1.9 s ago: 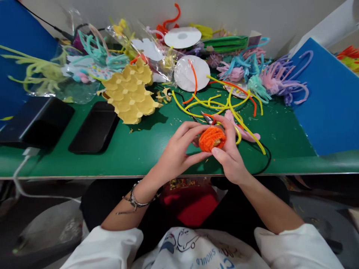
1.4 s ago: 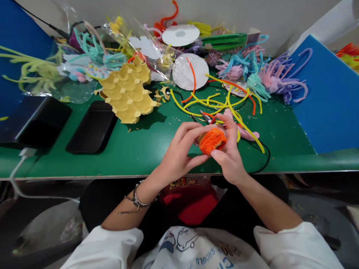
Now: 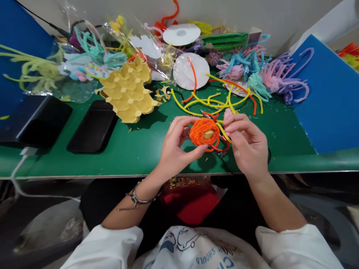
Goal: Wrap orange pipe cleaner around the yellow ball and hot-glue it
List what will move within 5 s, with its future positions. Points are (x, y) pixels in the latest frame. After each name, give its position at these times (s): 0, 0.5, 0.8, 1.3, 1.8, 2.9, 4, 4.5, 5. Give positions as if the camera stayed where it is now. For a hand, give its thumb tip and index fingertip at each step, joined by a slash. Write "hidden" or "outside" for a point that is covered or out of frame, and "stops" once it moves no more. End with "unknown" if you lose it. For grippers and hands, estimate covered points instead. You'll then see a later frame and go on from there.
yellow ball wrapped in orange pipe cleaner: (204, 133) (196, 127) (180, 115) (186, 118) (199, 132) (203, 144) (199, 136) (202, 138) (200, 139)
left hand: (207, 144)/(201, 123) (202, 137)/(194, 118) (184, 122)/(177, 108) (178, 116)/(188, 119) (198, 137)/(200, 113) (198, 153)/(204, 115) (200, 146)/(194, 107) (202, 149)/(205, 128) (198, 142)/(208, 128)
right hand: (227, 129)/(223, 134) (223, 131)/(222, 132) (225, 128)/(225, 128) (213, 133)/(214, 134) (208, 136)/(205, 125) (213, 132)/(214, 137) (212, 138)/(202, 120) (205, 146)/(201, 126) (200, 151)/(199, 128)

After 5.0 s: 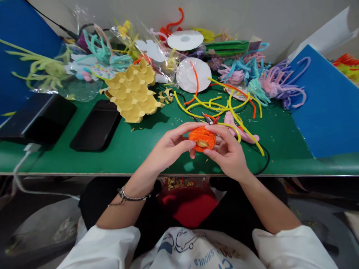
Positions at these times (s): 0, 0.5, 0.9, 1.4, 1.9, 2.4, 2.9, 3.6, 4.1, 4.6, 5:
yellow ball wrapped in orange pipe cleaner: (202, 140) (201, 141) (203, 140) (209, 132) (209, 131) (206, 134) (207, 133) (207, 136) (208, 132) (204, 137) (204, 138)
left hand: (200, 143)/(209, 129) (197, 144)/(206, 132) (196, 146)/(210, 130) (177, 124)/(178, 128) (186, 123)/(184, 132) (197, 131)/(201, 127) (179, 126)/(179, 131) (171, 115)/(165, 130) (188, 139)/(172, 160) (204, 149)/(212, 122) (206, 148)/(212, 128)
right hand: (202, 151)/(201, 129) (201, 152)/(199, 132) (203, 150)/(205, 129) (207, 142)/(215, 122) (207, 141)/(214, 120) (205, 144)/(208, 122) (204, 143)/(209, 123) (208, 142)/(210, 122) (216, 133)/(212, 128) (209, 140)/(210, 133) (206, 140)/(210, 132)

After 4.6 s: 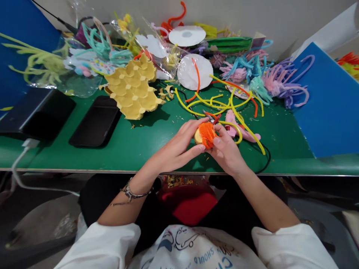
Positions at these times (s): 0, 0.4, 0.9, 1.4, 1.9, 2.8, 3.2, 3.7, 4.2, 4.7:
yellow ball wrapped in orange pipe cleaner: (206, 135) (205, 136) (205, 137) (204, 138) (203, 141) (202, 142) (208, 136) (211, 133) (210, 137) (209, 138)
left hand: (206, 147)/(214, 120) (207, 146)/(213, 126) (201, 154)/(214, 120) (200, 137)/(211, 125) (199, 141)/(211, 130) (194, 145)/(210, 132) (175, 125)/(176, 133) (187, 129)/(185, 140) (198, 137)/(209, 125) (201, 136)/(196, 140)
right hand: (211, 138)/(211, 131) (207, 138)/(211, 130) (206, 142)/(212, 131) (200, 148)/(211, 132) (200, 150)/(204, 138) (200, 152)/(199, 143) (205, 145)/(213, 129) (209, 142)/(221, 128) (205, 146)/(209, 127) (205, 148)/(209, 129)

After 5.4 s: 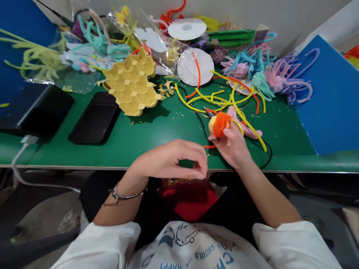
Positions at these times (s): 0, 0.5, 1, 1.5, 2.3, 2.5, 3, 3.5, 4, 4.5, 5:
yellow ball wrapped in orange pipe cleaner: (220, 125) (215, 131) (218, 126) (214, 129) (218, 126) (217, 126) (212, 130) (210, 135) (200, 136) (198, 130) (185, 125)
left hand: (208, 176)/(201, 181) (212, 145)/(199, 139) (201, 140)/(194, 151) (212, 139)/(202, 143) (112, 95)/(130, 135) (138, 98)/(156, 135) (208, 137)/(198, 150) (184, 125)/(185, 102) (201, 130)/(210, 122) (204, 146)/(205, 117) (187, 131)/(185, 113)
right hand: (219, 128)/(217, 121) (211, 135)/(211, 124) (217, 126)/(217, 124) (209, 134)/(212, 123) (213, 131)/(221, 120) (211, 134)/(221, 119) (205, 140)/(216, 122) (207, 141)/(211, 127) (195, 153)/(201, 129) (214, 134)/(211, 127) (217, 142)/(214, 142)

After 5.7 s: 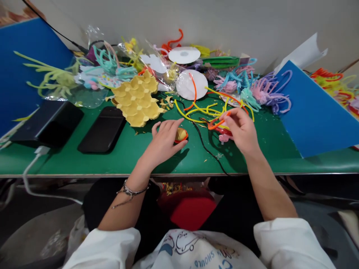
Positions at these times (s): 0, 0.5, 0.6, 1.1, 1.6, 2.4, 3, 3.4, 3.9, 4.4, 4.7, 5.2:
orange pipe cleaner: (218, 124) (215, 86) (221, 81) outside (195, 107) (213, 111) (205, 123) (210, 117) (213, 126) (213, 128) (221, 133) (208, 128)
orange pipe cleaner: (195, 92) (195, 92) (195, 92) (195, 92) (194, 89) hidden (141, 127) (162, 124) (169, 153) (161, 155) (145, 131) (169, 156)
red-handled scissors: (218, 129) (211, 124) (214, 123) (221, 137) stops
left hand: (186, 139)/(183, 122) (186, 141)/(187, 121) (186, 140)/(187, 121) (187, 139)/(186, 121) (196, 148)/(200, 130) (203, 158)/(202, 123) (151, 88)/(167, 95) (196, 117)/(196, 127) (208, 132)/(197, 144) (209, 131)/(201, 144) (204, 127)/(203, 134) (207, 132)/(201, 150)
right hand: (223, 116)/(224, 118) (224, 56)/(228, 61) (234, 50)/(234, 53) outside (194, 103)/(193, 100) (232, 92)/(217, 110) (194, 127)/(185, 118) (208, 123)/(201, 121) (213, 129)/(199, 132) (208, 133)/(198, 132) (206, 121)/(216, 129) (209, 129)/(200, 130)

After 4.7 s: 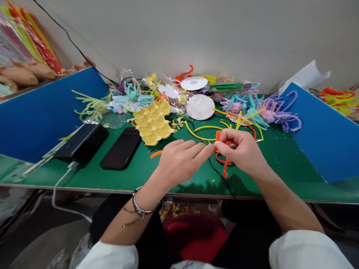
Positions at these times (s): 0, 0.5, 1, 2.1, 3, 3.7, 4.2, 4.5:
orange pipe cleaner: (224, 157) (211, 153) (217, 158) (214, 146) (227, 168) (243, 144) (223, 153) (222, 154)
orange pipe cleaner: (159, 153) (177, 178) (208, 151) (204, 149) (152, 151) (187, 158) (150, 162) (209, 147)
left hand: (210, 149)/(209, 155) (213, 155)/(208, 171) (208, 150)/(204, 167) (205, 152)/(205, 165) (206, 149)/(207, 148) (207, 148)/(207, 158) (207, 147)/(206, 148) (208, 145)/(211, 154)
right hand: (212, 143)/(221, 151) (214, 151)/(206, 152) (212, 155)/(206, 159) (214, 146)/(209, 150) (215, 136)/(218, 158) (224, 147)/(206, 138) (220, 153)/(222, 166) (218, 154)/(211, 151)

